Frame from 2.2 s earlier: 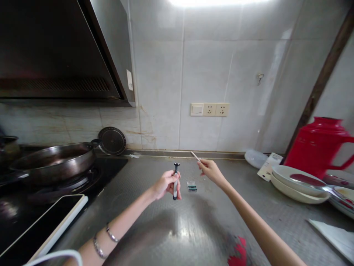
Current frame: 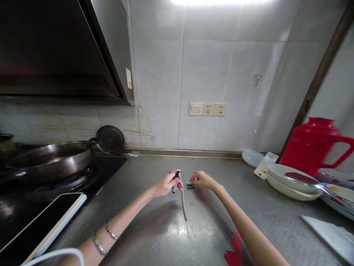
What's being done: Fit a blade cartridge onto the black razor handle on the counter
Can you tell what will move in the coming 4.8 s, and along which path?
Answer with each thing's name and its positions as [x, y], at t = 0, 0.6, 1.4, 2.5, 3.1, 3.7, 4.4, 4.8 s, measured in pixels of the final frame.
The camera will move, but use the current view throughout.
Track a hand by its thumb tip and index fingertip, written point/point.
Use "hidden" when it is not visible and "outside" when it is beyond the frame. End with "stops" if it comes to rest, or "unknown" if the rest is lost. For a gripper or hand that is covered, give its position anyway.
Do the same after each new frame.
black and silver razor handle: [176, 181] [176, 182] [176, 182] [174, 164] [173, 166] [171, 165] [178, 164] [184, 168]
teal and black blade cartridge: [190, 185] [190, 185] [189, 183] [188, 162] [187, 161] [186, 160] [188, 151] [187, 151]
left hand: [181, 178]/[180, 181] [182, 179]/[180, 181] [182, 180]/[180, 182] [179, 158]/[179, 159] [183, 161]/[181, 163] [180, 159]/[179, 162] [181, 161]/[182, 159] [189, 171]/[185, 168]
right hand: [193, 183]/[190, 182] [192, 185]/[190, 185] [192, 183]/[190, 185] [192, 163]/[190, 165] [189, 162]/[186, 163] [190, 163]/[185, 159] [194, 154]/[190, 152] [193, 155]/[189, 152]

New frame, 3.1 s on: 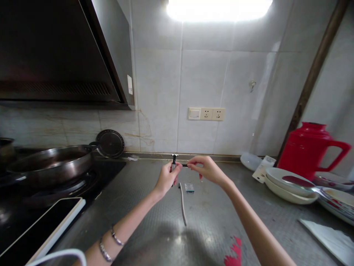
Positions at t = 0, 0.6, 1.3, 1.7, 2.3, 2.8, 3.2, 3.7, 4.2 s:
black and silver razor handle: [173, 170] [171, 169] [178, 168] [184, 172] [184, 173] [184, 173] [184, 174] [183, 174] [173, 168]
teal and black blade cartridge: [186, 165] [185, 164] [187, 155] [186, 155] [186, 157] [185, 158] [185, 158] [184, 158] [169, 153]
left hand: [182, 165]/[181, 167] [180, 163]/[178, 166] [180, 165]/[181, 163] [188, 175]/[185, 172] [189, 176]/[185, 173] [189, 177]/[185, 174] [189, 176]/[185, 174] [189, 175]/[184, 173] [180, 164]/[172, 163]
right hand: [188, 166]/[186, 167] [190, 167]/[185, 163] [193, 158]/[189, 156] [192, 159]/[188, 156] [192, 161]/[187, 157] [191, 161]/[186, 157] [190, 161]/[186, 159] [189, 161]/[184, 157] [183, 172]/[181, 172]

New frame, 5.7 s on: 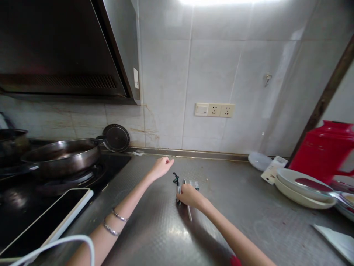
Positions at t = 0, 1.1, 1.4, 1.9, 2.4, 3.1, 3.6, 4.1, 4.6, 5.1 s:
teal and black blade cartridge: hidden [174, 172] [174, 171] [185, 158] [188, 160] [190, 163] [191, 162] [189, 160] [194, 179] [194, 183]
left hand: [174, 160]/[171, 167] [177, 176]/[176, 172] [177, 175]/[177, 170] [182, 157]/[185, 156] [184, 158]/[189, 158] [187, 163]/[191, 164] [189, 166]/[190, 161] [186, 160]/[185, 156] [183, 161]/[182, 159] [184, 162]/[182, 161]

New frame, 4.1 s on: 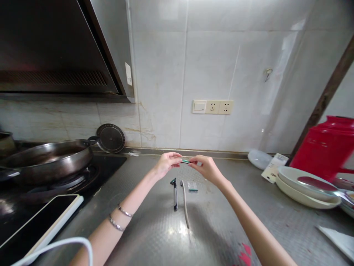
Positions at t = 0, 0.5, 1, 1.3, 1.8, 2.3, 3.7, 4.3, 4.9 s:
black and silver razor handle: [175, 197] [175, 197] [175, 197] [175, 197] [175, 197] [175, 197] [225, 197] [226, 200] [228, 203]
teal and black blade cartridge: [173, 180] [173, 180] [173, 180] [173, 180] [173, 180] [173, 180] [216, 183] [218, 186] [219, 187]
teal and black blade cartridge: [185, 162] [191, 180] [192, 185] [192, 187] stops
left hand: [183, 161]/[182, 157] [180, 162]/[178, 160] [181, 163]/[179, 162] [181, 163]/[179, 163] [181, 162]/[180, 163] [180, 160]/[179, 160] [180, 200]/[175, 205] [187, 204]/[181, 206] [189, 203]/[186, 203]
right hand: [189, 164]/[189, 163] [196, 180]/[196, 181] [197, 185]/[196, 185] [197, 186]/[195, 185] [197, 185]/[195, 186] [183, 180]/[187, 187] [227, 200]/[232, 208] [227, 203]/[232, 208] [221, 200]/[225, 208]

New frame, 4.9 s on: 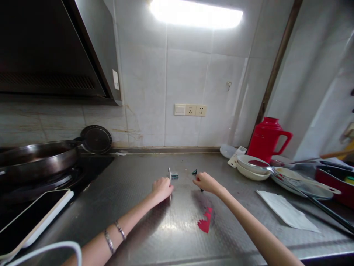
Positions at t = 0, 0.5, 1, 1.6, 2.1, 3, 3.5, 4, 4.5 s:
white toothbrush: [170, 183] [189, 179] [204, 179] [207, 185] stops
teal and black blade cartridge: [175, 176] [175, 176] [175, 176] [175, 176] [175, 176] [190, 180] [204, 175] [212, 181] [211, 181]
clear plastic cartridge case with spare blade: [175, 175] [175, 175] [175, 175] [175, 175] [175, 175] [190, 180] [204, 175] [212, 180] [211, 180]
left hand: [170, 185]/[168, 187] [188, 182]/[186, 185] [188, 180]/[185, 176] [172, 181]/[174, 171] [171, 180]/[174, 171] [187, 189]/[189, 171] [172, 177]/[170, 165] [145, 171]/[145, 166] [148, 174]/[147, 169]
right hand: [194, 181]/[197, 186] [189, 174]/[191, 182] [202, 174]/[205, 182] [205, 180]/[209, 186] [204, 180]/[207, 186] [195, 189]/[189, 176] [208, 180]/[204, 171] [216, 184]/[210, 176] [215, 184]/[209, 175]

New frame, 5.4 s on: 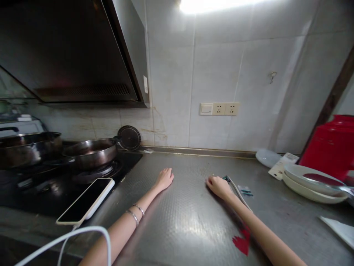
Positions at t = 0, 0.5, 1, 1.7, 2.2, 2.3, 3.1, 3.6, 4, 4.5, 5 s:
black and silver razor handle: [228, 183] [228, 183] [228, 183] [228, 183] [228, 183] [231, 189] [221, 175] [209, 180] [206, 182] [183, 179] [183, 178]
teal and black blade cartridge: [225, 178] [225, 178] [225, 178] [225, 178] [225, 178] [224, 178] [212, 164] [200, 168] [199, 170] [181, 168] [183, 168]
left hand: [172, 174]/[172, 171] [172, 174]/[173, 173] [172, 174]/[173, 172] [171, 174]/[173, 172] [172, 174]/[173, 172] [172, 174]/[173, 172] [191, 170]/[190, 175] [212, 178]/[204, 185] [206, 181]/[200, 186] [183, 178]/[181, 180] [184, 178]/[182, 181]
right hand: [208, 180]/[211, 187] [208, 181]/[211, 188] [209, 181]/[211, 187] [215, 174]/[218, 179] [233, 193]/[237, 197] [232, 193]/[237, 199] [222, 182]/[225, 187] [211, 187]/[211, 188] [207, 190]/[209, 191] [244, 191]/[249, 198] [241, 193]/[247, 200]

